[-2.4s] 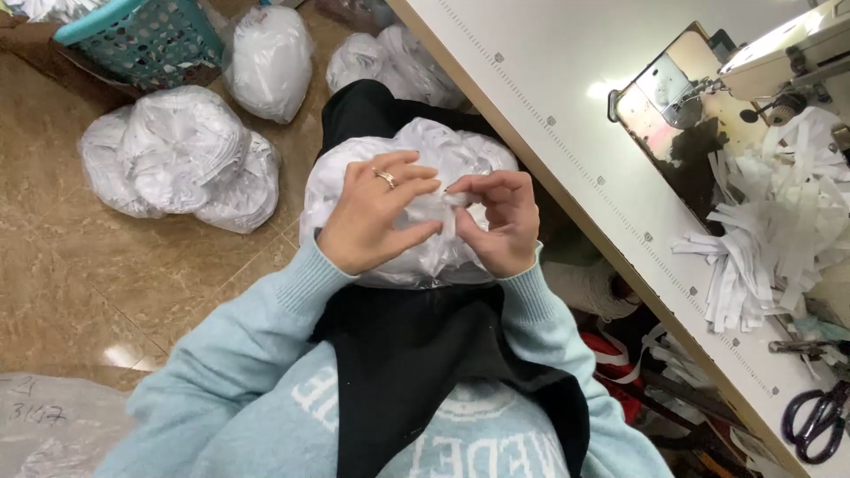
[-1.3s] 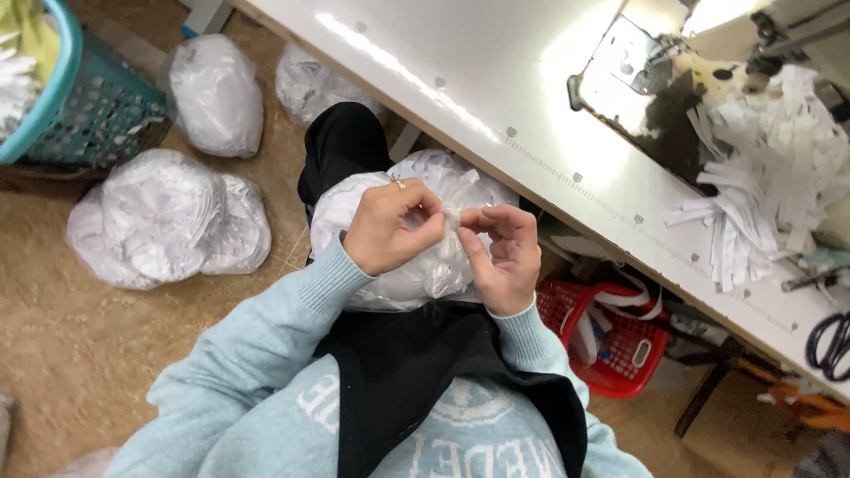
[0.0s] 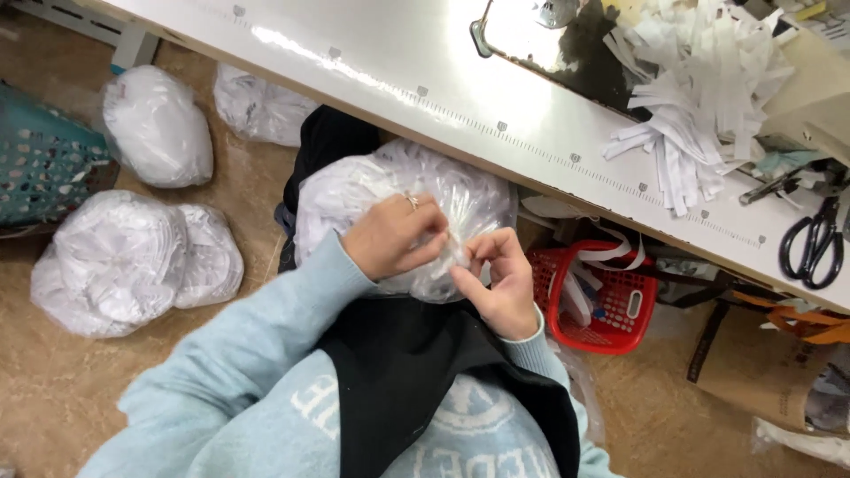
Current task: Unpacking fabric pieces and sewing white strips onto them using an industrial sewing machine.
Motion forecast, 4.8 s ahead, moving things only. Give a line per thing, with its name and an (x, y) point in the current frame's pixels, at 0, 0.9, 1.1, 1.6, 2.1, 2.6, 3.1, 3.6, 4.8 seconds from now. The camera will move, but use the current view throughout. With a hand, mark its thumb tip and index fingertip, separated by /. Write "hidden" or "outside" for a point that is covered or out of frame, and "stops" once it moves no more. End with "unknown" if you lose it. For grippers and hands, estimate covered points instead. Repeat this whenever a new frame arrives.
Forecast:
clear plastic bag: (409, 219) (418, 224) (426, 229) (398, 248) (321, 252) (387, 232) (533, 227) (296, 257) (593, 295)
stack of white fabric pieces: (398, 212) (398, 212) (398, 212) (406, 253) (340, 268) (362, 265) (494, 277) (562, 228) outside
white fabric piece marked 32: hidden hidden hidden hidden hidden hidden hidden (551, 220) outside
left hand: (447, 236)/(437, 230) (344, 224)/(342, 138) (350, 261)/(349, 204) (363, 259)/(355, 267) (241, 115)/(215, 49) (287, 233)/(305, 231) (364, 121)/(394, 130) (175, 223)/(220, 225) (236, 13)/(230, 0)
right hand: (453, 268)/(483, 262) (551, 311)/(544, 300) (547, 376)/(519, 307) (372, 222)/(358, 194) (349, 219)/(346, 182) (349, 144)/(357, 109) (439, 161)/(455, 135) outside/(498, 5) (641, 310)/(654, 311)

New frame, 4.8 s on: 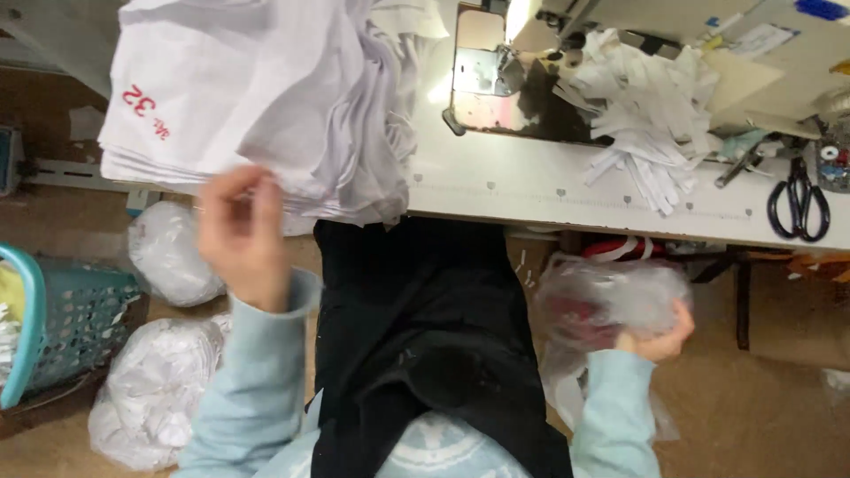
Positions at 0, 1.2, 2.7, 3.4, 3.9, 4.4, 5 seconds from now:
clear plastic bag: (614, 300) (695, 269) stops
stack of white fabric pieces: (259, 113) (305, 136) (264, 50) (245, 59) stops
white fabric piece marked 32: (226, 86) (245, 99) (238, 1) outside outside outside (305, 19)
left hand: (267, 182)/(260, 174) (280, 170)/(263, 147) (284, 121)/(278, 131) (264, 89)/(253, 94) (243, 61)/(238, 76) outside (481, 112)/(490, 99)
right hand: (661, 304)/(674, 301) (586, 273)/(569, 270) (353, 156)/(353, 98) (310, 70)/(305, 66) (286, 22)/(283, 25) outside (483, 136)/(479, 129)

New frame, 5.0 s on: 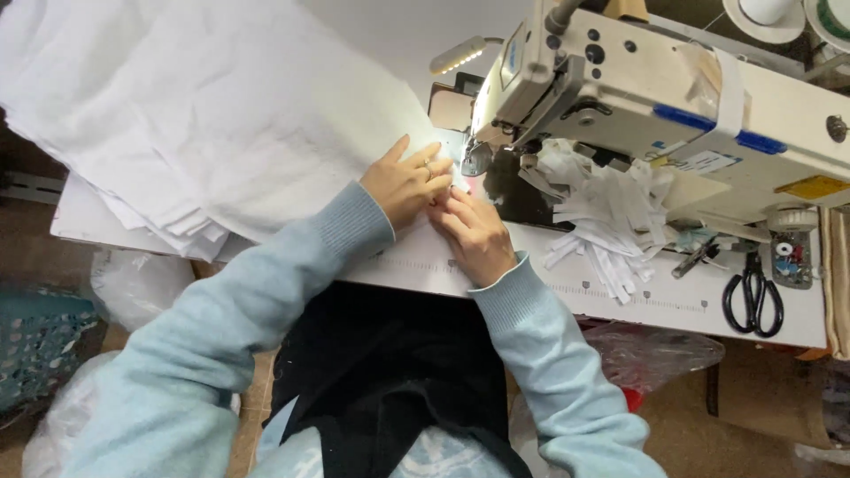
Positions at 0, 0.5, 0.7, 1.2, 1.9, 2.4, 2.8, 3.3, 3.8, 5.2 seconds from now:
white fabric piece marked 32: (252, 113) (287, 124) (300, 136) (322, 164) stops
white fabric strip: hidden hidden hidden hidden (645, 212) (544, 254) (491, 268) (492, 269) (492, 277) (485, 311)
left hand: (438, 194)/(448, 182) (461, 195)/(466, 163) (450, 214)/(460, 182) (471, 277)/(477, 245) (487, 284)/(498, 276) (529, 282)/(518, 246) (494, 231)/(491, 225) (498, 252)/(489, 237) (493, 254)/(493, 247) (489, 279)/(501, 283)
right hand: (435, 222)/(432, 214) (448, 220)/(461, 203) (477, 228)/(483, 215) (602, 214)/(607, 212) (647, 222)/(662, 228) (544, 264)/(550, 244) (511, 300)/(495, 294) (493, 290)/(493, 286) (486, 269)/(491, 279) (507, 291)/(500, 291)

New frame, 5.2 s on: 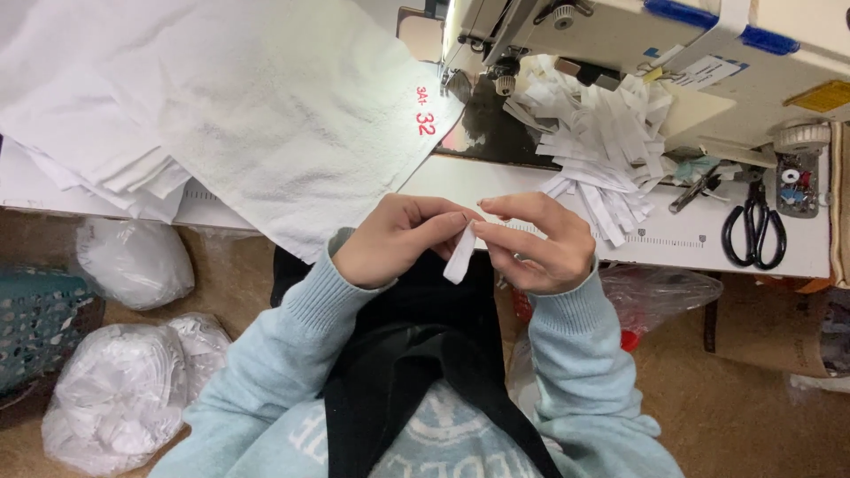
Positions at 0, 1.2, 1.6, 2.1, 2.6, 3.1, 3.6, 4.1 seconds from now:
white fabric piece marked 32: (279, 113) (279, 113) (256, 80) (247, 80) (241, 69) (234, 50) stops
white fabric strip: (461, 252) (449, 192) (461, 114) (448, 125) (450, 116) (451, 106) stops
left hand: (464, 217)/(479, 222) (449, 161)/(452, 151) (440, 117)/(442, 114) (430, 132)/(437, 118) (431, 129)/(443, 112) (428, 115)/(445, 100) (423, 112)/(443, 102) (419, 109)/(435, 103)
right hand: (482, 229)/(475, 229) (457, 165)/(457, 165) (473, 100)/(479, 99) (447, 121)/(450, 110) (454, 131)/(448, 114) (455, 118)/(449, 95) (477, 100)/(465, 93) (498, 76)/(469, 83)

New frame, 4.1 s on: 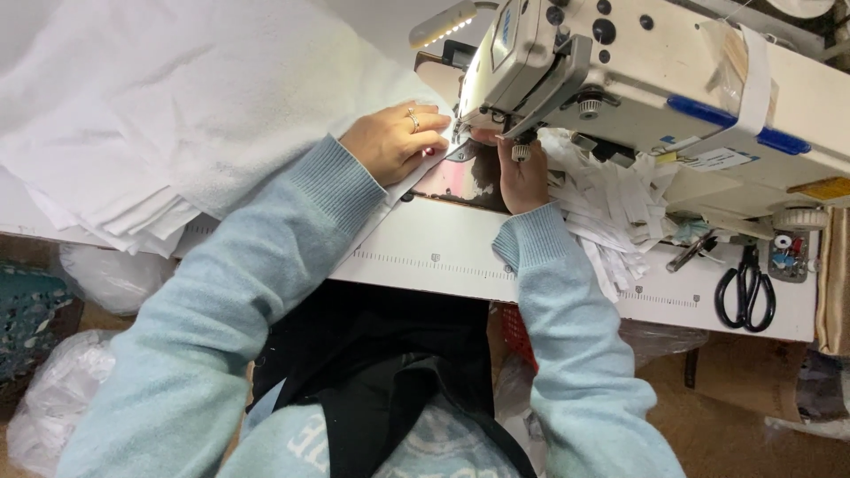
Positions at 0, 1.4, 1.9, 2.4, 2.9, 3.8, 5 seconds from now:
white fabric piece marked 32: (246, 93) (272, 109) outside outside outside stops
white fabric piece marked 31: hidden outside outside outside outside (138, 149) (279, 168)
white fabric strip: (454, 143) hidden outside outside outside outside hidden
left hand: (425, 152)/(441, 149) (225, 44)/(168, 26) outside (214, 3)/outside (263, 45)/(281, 24) (394, 118)/(361, 103) (449, 245)/(458, 222)
right hand: (507, 131)/(477, 132) (323, 212)/(346, 167) (400, 48)/(388, 1) (335, 57)/(329, 18) (320, 48)/(317, 38) (425, 163)/(448, 161) (624, 193)/(640, 184)

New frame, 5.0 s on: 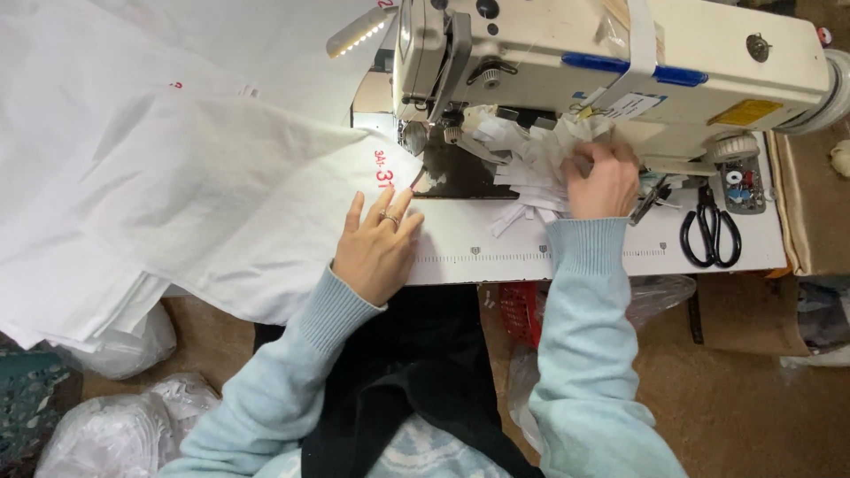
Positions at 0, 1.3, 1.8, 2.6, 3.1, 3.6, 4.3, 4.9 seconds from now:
white fabric piece marked 31: (226, 193) (208, 217) (208, 217) (208, 217) (208, 217) (208, 217) (208, 217) (206, 186)
white fabric strip: hidden (415, 235) (425, 254) (420, 272) (414, 284) (412, 297) (419, 254) (400, 171)
left hand: (413, 241)/(418, 218) (426, 239)/(411, 207) (418, 251)/(391, 192) (412, 254)/(377, 186) (413, 261)/(375, 189) (414, 266)/(384, 193) (406, 234)/(381, 186) (398, 181)/(400, 173)
right hand: (569, 161)/(581, 150) (423, 291)/(411, 294) (434, 251)/(439, 250) (427, 250)/(431, 243) (426, 256)/(430, 248) (423, 278)/(426, 271) (422, 228)/(423, 227) (402, 171)/(405, 166)

